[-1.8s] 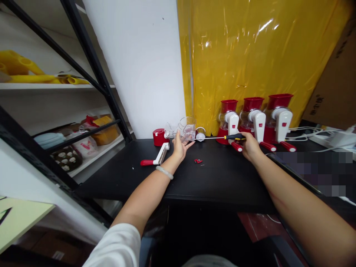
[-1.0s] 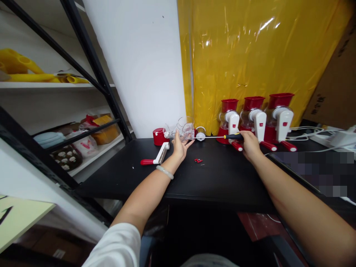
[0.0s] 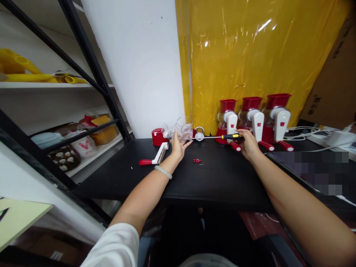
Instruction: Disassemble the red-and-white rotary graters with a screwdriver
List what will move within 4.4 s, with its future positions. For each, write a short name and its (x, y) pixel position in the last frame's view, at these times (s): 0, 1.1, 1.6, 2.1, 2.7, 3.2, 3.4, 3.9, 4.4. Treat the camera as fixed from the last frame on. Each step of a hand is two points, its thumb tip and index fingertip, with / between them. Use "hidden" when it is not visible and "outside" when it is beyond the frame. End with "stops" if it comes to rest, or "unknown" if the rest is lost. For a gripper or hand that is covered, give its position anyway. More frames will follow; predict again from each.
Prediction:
right hand: (238, 131)/(238, 133) (240, 130)/(238, 132) (239, 129)/(239, 135) (239, 128)/(239, 134) (239, 128)/(238, 131) (238, 129)/(237, 132) (245, 127)/(240, 133) (239, 126)/(239, 133) (240, 127)/(238, 132)

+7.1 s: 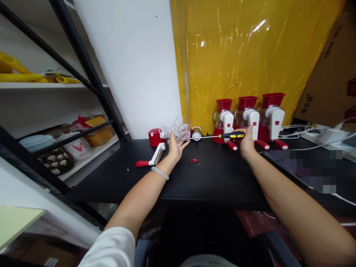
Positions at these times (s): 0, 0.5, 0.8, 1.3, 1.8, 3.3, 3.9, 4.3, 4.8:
right hand: (249, 124)/(236, 132) (246, 124)/(235, 132) (240, 126)/(235, 130) (238, 127)/(236, 131) (237, 129)/(235, 132) (240, 125)/(236, 134) (234, 129)/(235, 132) (235, 127)/(236, 134) (237, 126)/(235, 134)

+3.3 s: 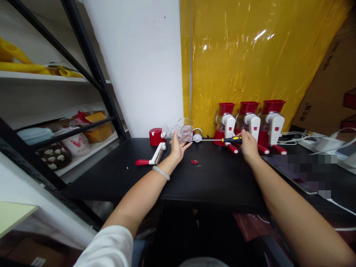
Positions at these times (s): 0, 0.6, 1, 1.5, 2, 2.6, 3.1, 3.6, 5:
black and yellow screwdriver: (226, 140) (225, 139) (225, 140) (225, 139) (224, 140) (224, 139) (224, 138) (228, 148) hidden
left hand: (176, 131)/(177, 131) (175, 131)/(177, 131) (175, 130)/(177, 132) (175, 131)/(177, 131) (175, 131)/(177, 131) (174, 130)/(176, 131) (172, 129)/(174, 130) (191, 133)/(181, 134) (189, 130)/(182, 135)
right hand: (242, 129)/(237, 137) (235, 132)/(237, 136) (237, 131)/(236, 138) (239, 130)/(236, 137) (237, 131)/(235, 137) (235, 134)/(237, 134) (239, 130)/(233, 136) (231, 147)/(233, 147) (202, 136)/(203, 132)

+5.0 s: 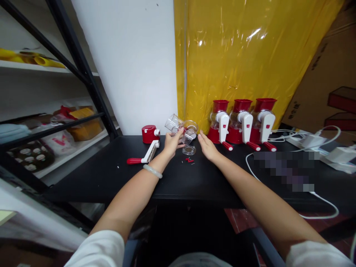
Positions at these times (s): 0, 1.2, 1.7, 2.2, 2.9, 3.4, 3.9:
clear plastic grater housing: (181, 129) (171, 118) (163, 131) (162, 129) (162, 125) stops
left hand: (183, 128)/(175, 133) (156, 134)/(153, 120) (152, 136)/(153, 127) (152, 136)/(152, 126) (175, 133)/(177, 125) (187, 138)/(182, 127) unknown
right hand: (196, 134)/(197, 130) (168, 113)/(179, 108) (148, 122)/(160, 119) unknown

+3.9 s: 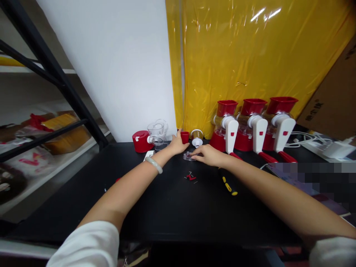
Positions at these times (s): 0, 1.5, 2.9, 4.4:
small clear plastic cover: (189, 156) (159, 165) (156, 166) (152, 164)
white crank with red grip: (148, 156) (139, 162) (139, 162) hidden
right hand: (191, 158)/(188, 158) (193, 142)/(199, 135) (161, 184)/(159, 165) unknown

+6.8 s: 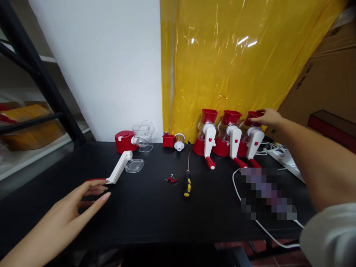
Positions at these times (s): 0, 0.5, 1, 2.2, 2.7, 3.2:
red-and-white rotary grater: hidden (273, 135) hidden (137, 151) (124, 152) (120, 156)
red food pusher: hidden (286, 102) hidden (177, 88) (168, 145) (167, 144)

